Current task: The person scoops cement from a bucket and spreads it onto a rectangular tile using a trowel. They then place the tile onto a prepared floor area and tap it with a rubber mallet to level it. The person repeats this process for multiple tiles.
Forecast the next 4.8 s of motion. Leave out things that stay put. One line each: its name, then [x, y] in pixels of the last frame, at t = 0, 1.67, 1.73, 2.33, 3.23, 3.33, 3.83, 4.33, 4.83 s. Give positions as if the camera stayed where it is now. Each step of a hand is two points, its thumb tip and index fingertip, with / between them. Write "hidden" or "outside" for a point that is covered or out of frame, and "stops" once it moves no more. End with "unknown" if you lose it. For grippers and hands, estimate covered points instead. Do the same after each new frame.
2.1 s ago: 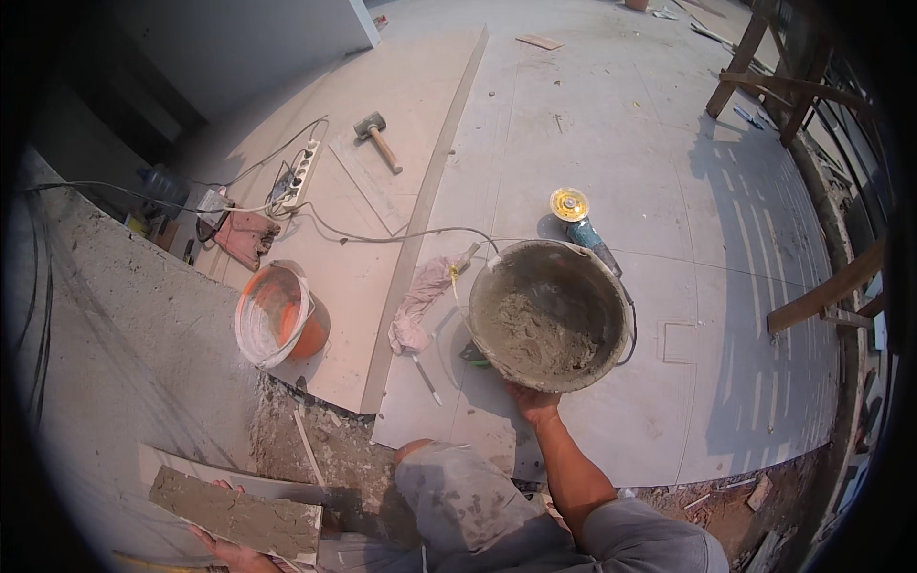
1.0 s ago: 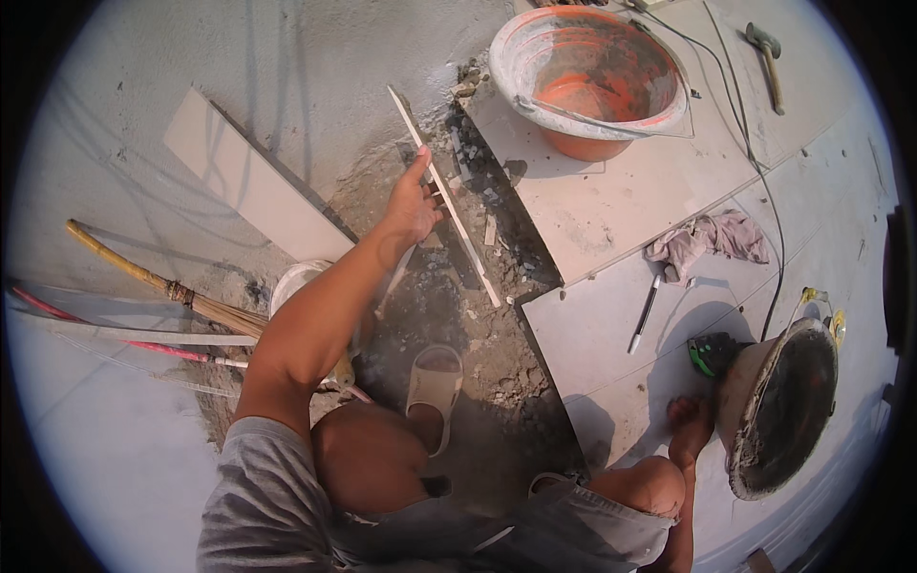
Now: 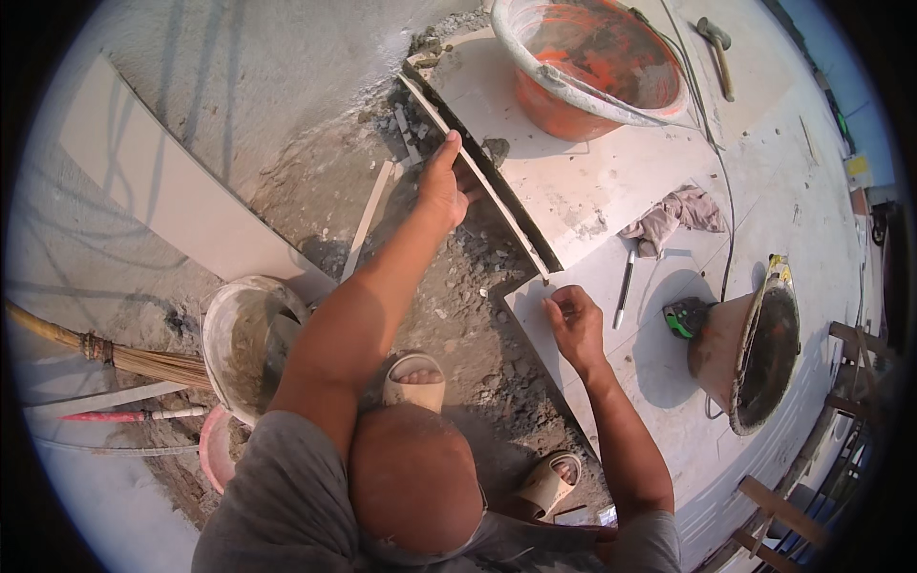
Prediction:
left hand: [455, 130]/[465, 143] [470, 154]/[467, 156] [470, 155]/[466, 155] [478, 150]/[477, 153] [482, 150]/[476, 153] unknown
right hand: [548, 301]/[555, 302] [545, 280]/[556, 296] [544, 280]/[557, 297] [548, 277]/[561, 290] [554, 278]/[565, 290] [553, 281]/[567, 292] [559, 299]/[564, 296] [544, 275]/[560, 290] [552, 276]/[564, 286]

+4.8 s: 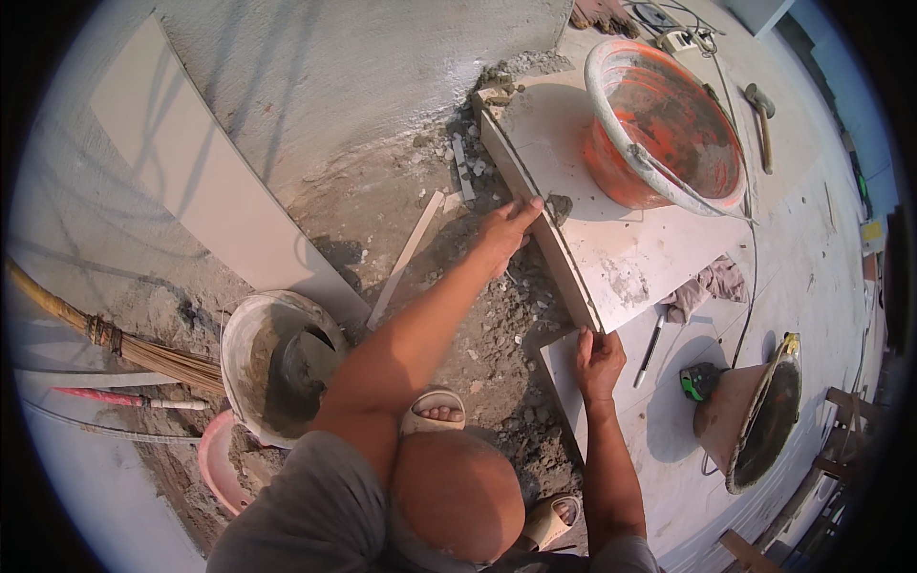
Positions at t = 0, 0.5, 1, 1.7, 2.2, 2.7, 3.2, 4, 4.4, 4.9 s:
narrow cement-backed tile: [543, 222] [550, 223] [533, 221] [506, 247] [524, 251] [512, 253] [502, 231] [542, 221] [547, 221] [552, 219]
rubber mallet with wooden handle: hidden hidden hidden [778, 131] [772, 122] [775, 121] [772, 142] [708, 401] [520, 375] [534, 360]
left hand: [540, 202]/[528, 201] [549, 204]/[535, 206] [562, 219]/[521, 207] [519, 231]/[503, 236] [546, 227]/[524, 214] [531, 225]/[515, 218] [530, 227]/[514, 229] [573, 209]/[556, 210] stops
right hand: [583, 330]/[592, 340] [590, 339]/[595, 338] [713, 284]/[717, 289] [751, 180]/[767, 177] [754, 167]/[760, 171] [752, 165]/[757, 171] [759, 159]/[756, 168] [675, 432]/[677, 403] [537, 406]/[546, 381] [547, 397]/[553, 375]

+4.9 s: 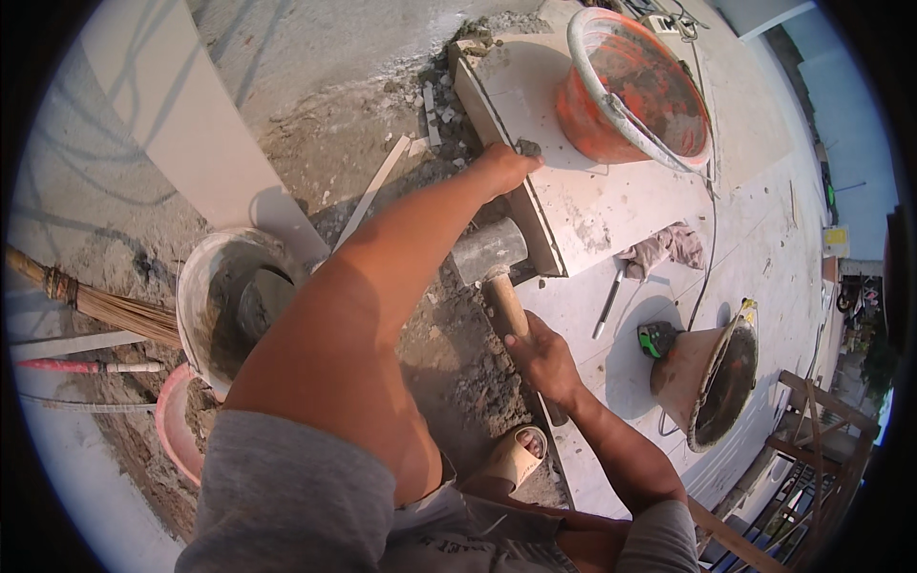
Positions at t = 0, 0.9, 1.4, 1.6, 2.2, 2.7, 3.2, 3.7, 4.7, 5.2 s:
rubber mallet with wooden handle: [503, 289] [499, 311] [491, 283] [481, 271] [464, 191] [456, 186] [452, 186] [467, 206] [477, 245] [495, 265]
left hand: [539, 161]/[522, 160] [533, 157]/[513, 163] [530, 160]/[512, 160] [535, 163]/[510, 161] [538, 162]/[506, 156] [535, 163]/[503, 153] [532, 165]/[502, 153] [519, 122]/[503, 141] [515, 126]/[507, 128] [508, 121]/[501, 123]
right hand: [509, 340]/[514, 320] [516, 361]/[516, 334] [501, 334]/[505, 312] [486, 320]/[491, 299] [462, 238]/[468, 224] [455, 230]/[460, 225] [460, 229]/[462, 225] [460, 244]/[468, 229] [481, 292]/[491, 277] [507, 310]/[509, 294]

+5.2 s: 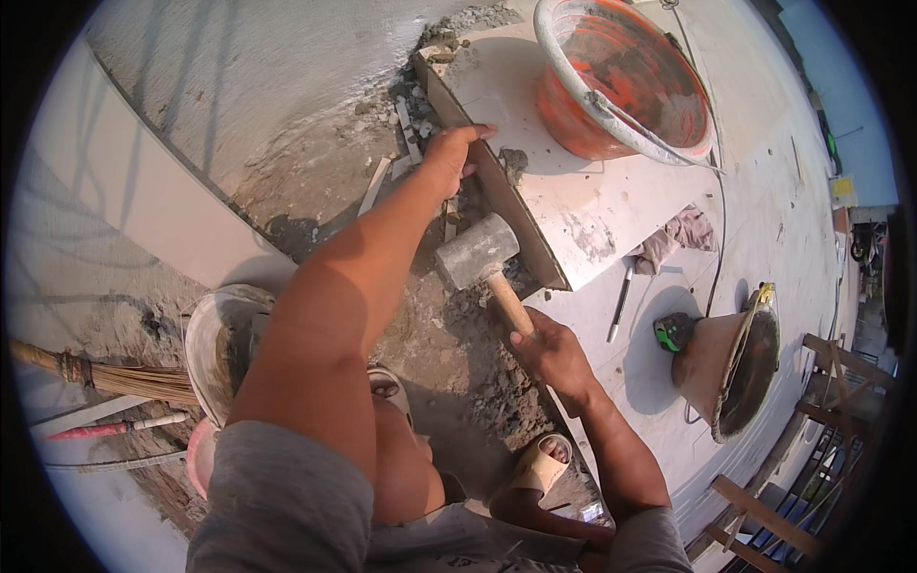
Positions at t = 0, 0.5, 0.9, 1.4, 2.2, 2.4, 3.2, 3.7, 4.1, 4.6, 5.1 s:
narrow cement-backed tile: [494, 179] [488, 181] [479, 178] [482, 185] [469, 188] [472, 186] [470, 183] [470, 185] [480, 184] stops
rubber mallet with wooden handle: [499, 284] [482, 302] [492, 294] [483, 283] [469, 303] [471, 303] [486, 310] [497, 295] [501, 294] [504, 294] [490, 294]
left hand: [493, 127]/[487, 129] [487, 124]/[476, 128] [479, 122]/[470, 129] [480, 124]/[460, 134] [467, 119]/[448, 130] [470, 118]/[456, 126] [470, 119]/[463, 121] [470, 119]/[462, 123] [480, 125]/[465, 130] [495, 139]/[473, 134] [486, 135]/[476, 130]
right hand: [515, 331]/[517, 311] [504, 350]/[511, 324] [510, 345]/[516, 319] [495, 338]/[503, 311] [490, 352]/[493, 328] [487, 353]/[491, 330] [510, 356]/[512, 328] [513, 348]/[516, 323] [512, 349]/[515, 321] [515, 347]/[520, 321] [504, 352]/[511, 323]

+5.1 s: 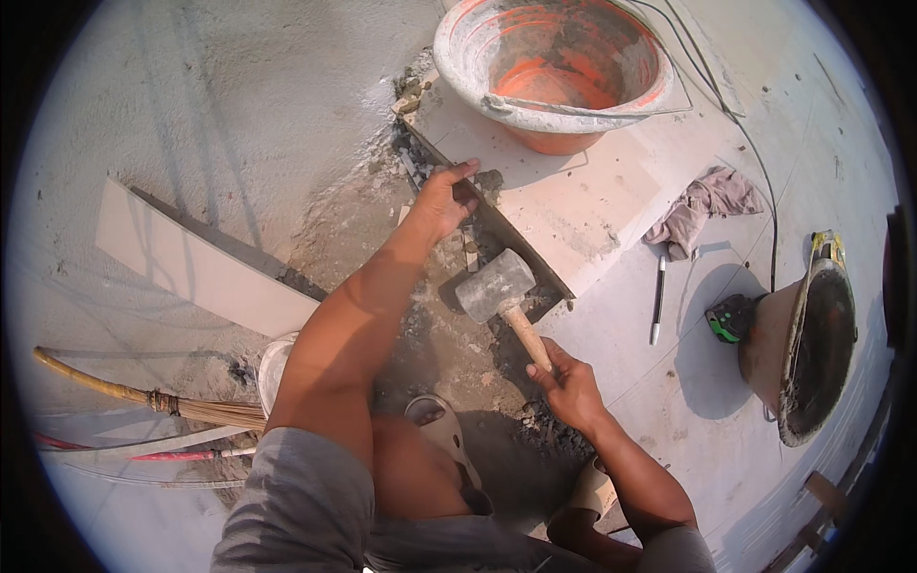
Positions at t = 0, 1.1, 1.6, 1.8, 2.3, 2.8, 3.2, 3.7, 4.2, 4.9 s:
narrow cement-backed tile: [487, 212] [477, 212] [491, 204] [494, 201] [501, 198] [498, 196] [503, 196] [503, 199] [501, 198] [494, 204]
rubber mallet with wooden handle: [513, 314] [518, 316] [643, 411] [684, 411] stops
left hand: [473, 164]/[470, 161] [462, 162]/[461, 157] [481, 158]/[478, 156] [485, 158]/[484, 154] [490, 157]/[491, 151] [493, 158]/[493, 155] [495, 157]/[496, 157] [496, 156]/[493, 158] [494, 160]/[492, 157] [481, 160]/[482, 159]
right hand: [532, 369]/[542, 339] [531, 374]/[540, 345] [665, 443]/[678, 431] [691, 443]/[703, 439] [688, 436]/[704, 422] [688, 434]/[704, 423] [689, 433]/[704, 423] [690, 431]/[706, 423] [687, 434]/[703, 423] [682, 436]/[698, 427]

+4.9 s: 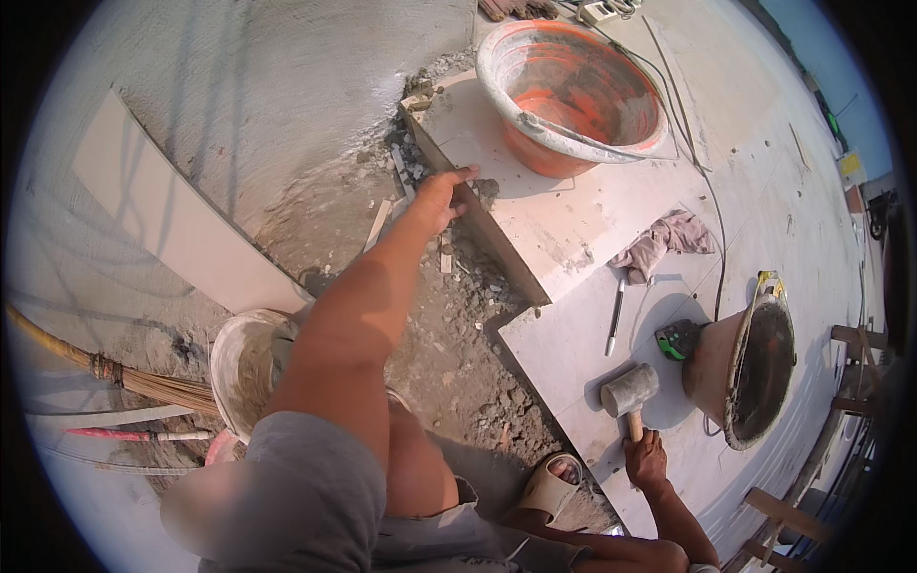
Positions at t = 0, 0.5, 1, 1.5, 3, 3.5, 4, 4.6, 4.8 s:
brown bucket of cement: [741, 367] [741, 367] [741, 367] [741, 367] [763, 363] [758, 348] stops
narrow cement-backed tile: [474, 212] [465, 217] [459, 218] [463, 216] [443, 212] [458, 214] [485, 198] stops
left hand: [473, 169]/[470, 169] [459, 169]/[456, 169] [450, 166]/[449, 167] [452, 167]/[447, 166] [440, 158]/[442, 161] [454, 164]/[449, 163] [491, 167]/[486, 168] [500, 165]/[493, 168] [492, 167]/[487, 170]
right hand: [627, 445]/[641, 437] [620, 445]/[636, 437] [616, 442]/[630, 438] [613, 443]/[627, 435] [689, 385]/[706, 373] [646, 409]/[659, 401] [658, 405]/[656, 394] [662, 401]/[662, 394] [660, 407]/[668, 392]

